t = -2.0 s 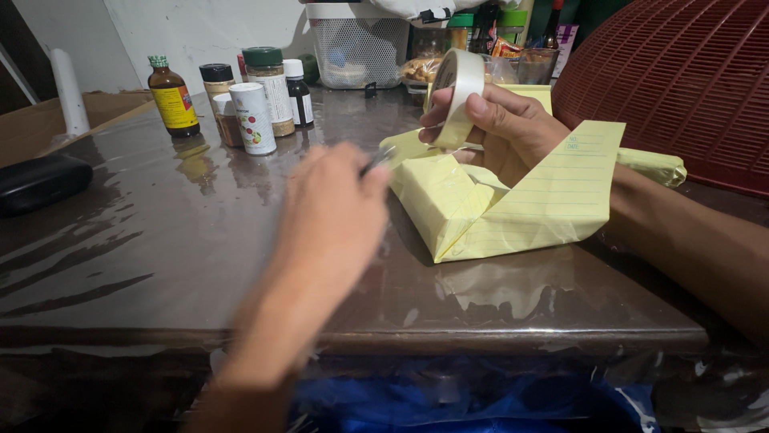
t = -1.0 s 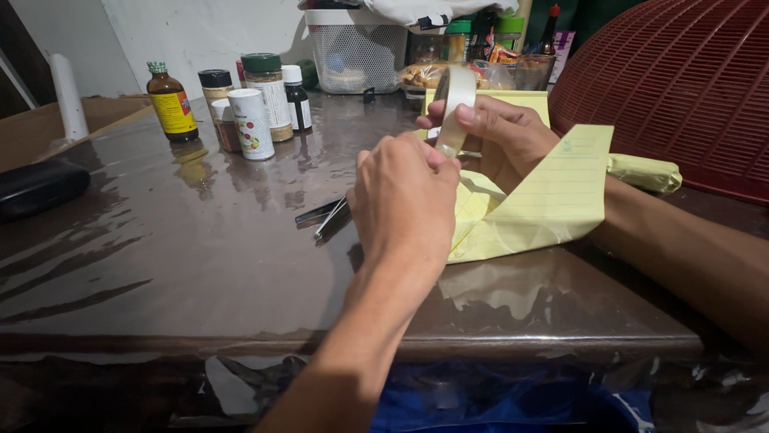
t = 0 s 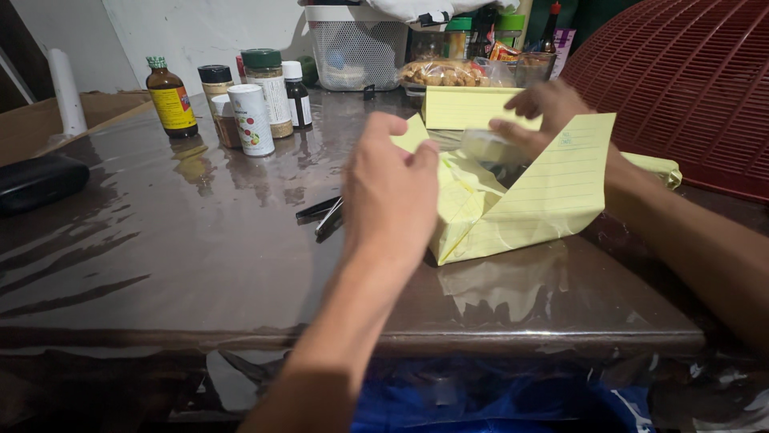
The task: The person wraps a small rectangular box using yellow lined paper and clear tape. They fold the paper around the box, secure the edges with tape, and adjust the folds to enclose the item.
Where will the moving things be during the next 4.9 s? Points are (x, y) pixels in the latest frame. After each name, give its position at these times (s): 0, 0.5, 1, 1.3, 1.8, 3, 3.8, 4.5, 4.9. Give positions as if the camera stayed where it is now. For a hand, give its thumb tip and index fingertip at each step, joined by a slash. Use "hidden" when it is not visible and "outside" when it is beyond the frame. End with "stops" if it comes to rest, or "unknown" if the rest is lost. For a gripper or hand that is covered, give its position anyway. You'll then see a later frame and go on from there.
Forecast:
roll of clear tape: (490, 146) (573, 166) stops
yellow lined wrapping paper: (511, 207) (513, 212) (504, 214) (474, 239) (464, 244) (450, 246) (435, 246) (430, 249) (437, 244)
small rectangular box: hidden hidden (456, 174) (461, 188) (457, 209) (438, 207) (429, 205) (433, 201) (440, 203)
left hand: (432, 151)/(405, 133) (483, 198)/(435, 164) (433, 195)/(433, 198) (380, 185)/(402, 181) (420, 160)/(433, 159) (419, 134)/(404, 149) (392, 97)/(397, 115) (337, 201)/(370, 160) (354, 203)/(378, 177)
right hand: (495, 130)/(508, 110) (444, 162)/(421, 143) (472, 185)/(427, 140) (469, 216)/(436, 173) (469, 196)/(448, 177) (460, 194)/(455, 179) (451, 200)/(432, 190) (424, 234)/(433, 189) (466, 199)/(440, 187)

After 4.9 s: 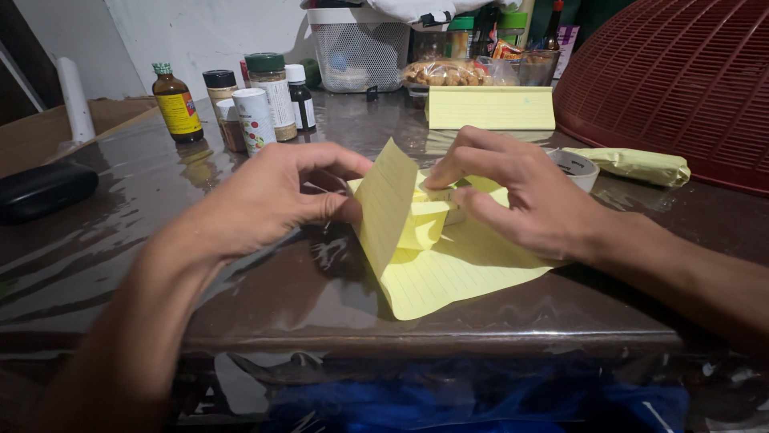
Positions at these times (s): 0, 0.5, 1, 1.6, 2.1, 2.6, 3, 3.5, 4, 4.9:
metal nail clipper: (328, 214) (328, 214) (328, 214) (328, 214) (328, 214) (328, 214) (319, 196) (262, 200) stops
yellow lined wrapping paper: (439, 247) (443, 251) (436, 248) (409, 288) (425, 293) (462, 292) (417, 272) (436, 278) (456, 286) (463, 282)
small rectangular box: (442, 206) (431, 203) (427, 206) (406, 227) (413, 235) (453, 232) (435, 223) (441, 224) (448, 225) (446, 230)
left hand: (356, 207)/(381, 181) (375, 227)/(382, 208) (290, 173)/(320, 160) (328, 195)/(321, 173) (347, 207)/(343, 177) (435, 190)/(436, 194) (319, 207)/(310, 209) (393, 232)/(402, 224) (411, 238)/(415, 239) (420, 218)/(443, 168)
right hand: (468, 202)/(442, 189) (448, 201)/(421, 180) (412, 201)/(393, 175) (374, 171)/(365, 155) (380, 175)/(373, 183) (435, 164)/(421, 167) (432, 160)/(431, 169) (428, 157)/(431, 168) (444, 163)/(420, 159) (448, 158)/(425, 164)

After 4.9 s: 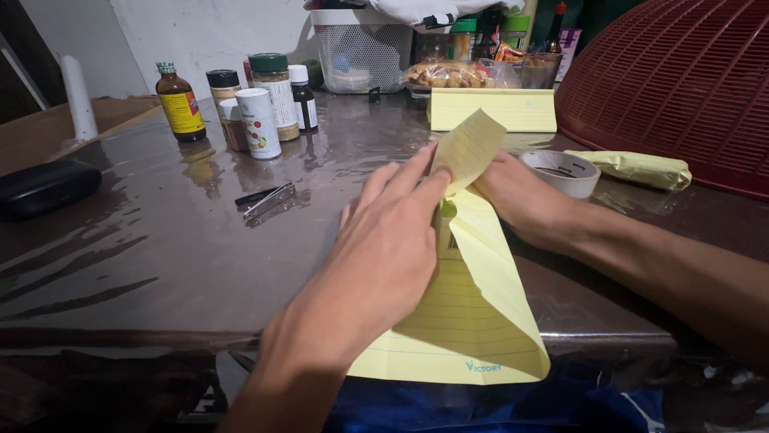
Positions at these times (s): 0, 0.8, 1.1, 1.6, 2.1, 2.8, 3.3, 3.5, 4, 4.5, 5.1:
yellow lined wrapping paper: (463, 283) (460, 288) (471, 292) (469, 294) (477, 294) (472, 294) (451, 289) (450, 285) (454, 291) (451, 292) (486, 297)
small rectangular box: (447, 231) (455, 234) (465, 235) (470, 235) (477, 240) (478, 246) (473, 234) (472, 230) (463, 237) (462, 238) (481, 241)
left hand: (421, 219)/(444, 170) (450, 185)/(437, 183) (446, 191)/(439, 163) (448, 202)/(429, 180) (451, 206)/(433, 169) (462, 201)/(455, 173) (418, 148)/(436, 148) (437, 154)/(437, 169) (447, 155)/(446, 156) (444, 160)/(438, 169) (442, 253)/(423, 226)
right hand: (450, 159)/(426, 165) (446, 160)/(443, 160) (452, 160)/(439, 154) (473, 154)/(458, 163) (473, 167)/(458, 172) (483, 119)/(459, 151) (477, 167)/(476, 174) (481, 161)/(474, 174) (492, 167)/(473, 177) (491, 176)/(476, 176) (484, 186)/(473, 178)

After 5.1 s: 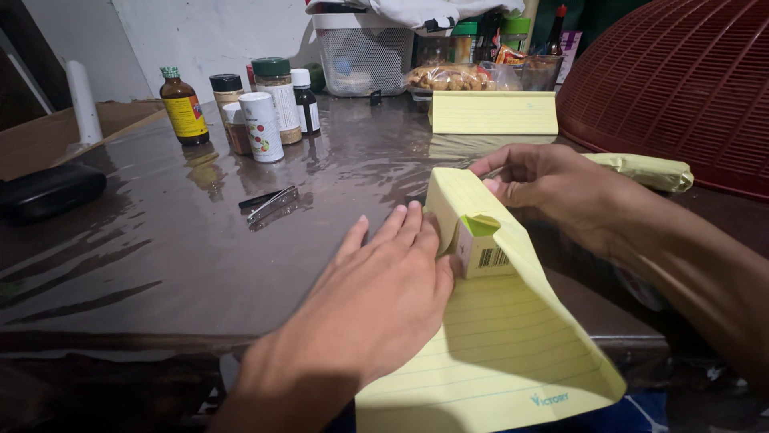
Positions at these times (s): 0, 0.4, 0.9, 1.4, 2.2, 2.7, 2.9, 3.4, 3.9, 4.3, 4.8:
roll of clear tape: (574, 171) (574, 171) (574, 171) (574, 171) (581, 180) (390, 60) (309, 112) (383, 102) (398, 116) (407, 66) (404, 68)
yellow lined wrapping paper: (487, 301) (470, 300) (360, 242) (433, 202) (328, 181) (396, 182) (392, 184) (425, 198) (437, 197) stops
left hand: (442, 258)/(423, 231) (448, 199)/(426, 243) (465, 210)/(422, 217) (431, 236)/(398, 204) (556, 188)/(569, 168) (408, 29)/(405, 34) (240, 67)/(262, 85) (309, 81)/(324, 114) (342, 131)/(397, 126) (360, 83)/(417, 52) (328, 66)/(399, 52)
right hand: (483, 190)/(473, 182) (487, 215)/(470, 185) (454, 230)/(415, 156) (447, 225)/(439, 186) (442, 229)/(431, 176) (447, 212)/(448, 175) (443, 210)/(436, 157) (450, 207)/(449, 186) (450, 207)/(450, 171) (457, 180)/(454, 166) (469, 31)/(469, 23)

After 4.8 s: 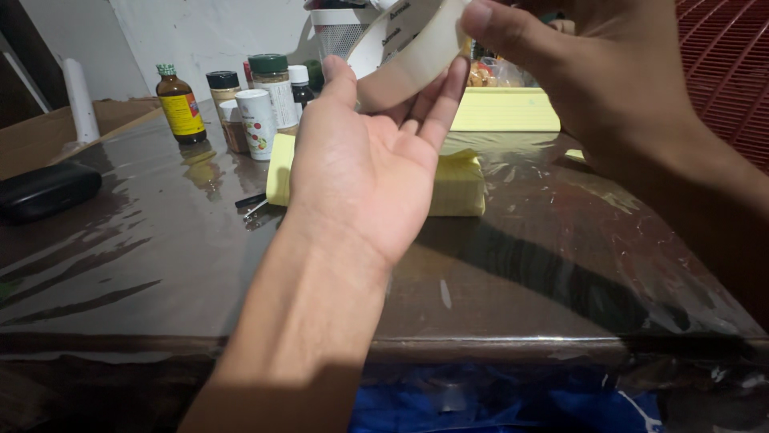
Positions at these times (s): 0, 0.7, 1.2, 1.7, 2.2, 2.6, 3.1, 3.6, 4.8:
roll of clear tape: (408, 51) (326, 74) (336, 37) (394, 93) (408, 111) (409, 118) (418, 128) (421, 162) (427, 190)
yellow lined wrapping paper: (447, 186) (447, 186) (447, 186) (410, 187) (412, 195) (423, 194) (337, 165) (346, 163) (355, 165)
left hand: (327, 54)/(401, 39) (249, 8)/(275, 43) outside (375, 14)/(378, 63) (406, 66)/(409, 89) (417, 77)/(414, 101) (436, 110)/(433, 131) (441, 164)/(448, 186) (436, 156)/(448, 206)
right hand: (476, 14)/(475, 5) (468, 32)/(465, 41) (460, 191)/(430, 140) (459, 198)/(445, 183) (447, 192)/(453, 186) (447, 191)/(458, 133) (447, 199)/(436, 153) (449, 197)/(436, 168) (468, 185)/(434, 157)

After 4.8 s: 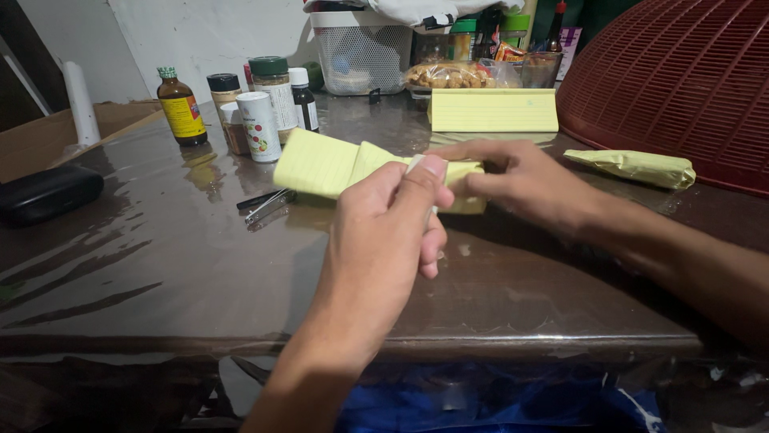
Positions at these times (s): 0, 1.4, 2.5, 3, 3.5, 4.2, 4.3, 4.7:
roll of clear tape: (423, 192) (427, 207) (433, 169) (420, 198) (408, 223) (393, 217) (389, 197) (368, 194)
yellow lined wrapping paper: (354, 168) (451, 200) (456, 190) (455, 191) (452, 191) (452, 211) (449, 193) (433, 182)
left hand: (432, 159)/(445, 207) (438, 104)/(434, 135) (429, 163)/(440, 158) (422, 187)/(422, 185) (412, 178)/(416, 174) (428, 204)/(427, 179) (422, 188)/(419, 171) (402, 168)/(403, 168)
right hand: (465, 187)/(432, 159) (443, 189)/(444, 185) (448, 185)/(434, 153) (453, 236)/(435, 165) (462, 227)/(428, 162) (466, 262)/(425, 181) (461, 234)/(428, 169) (454, 236)/(423, 162)

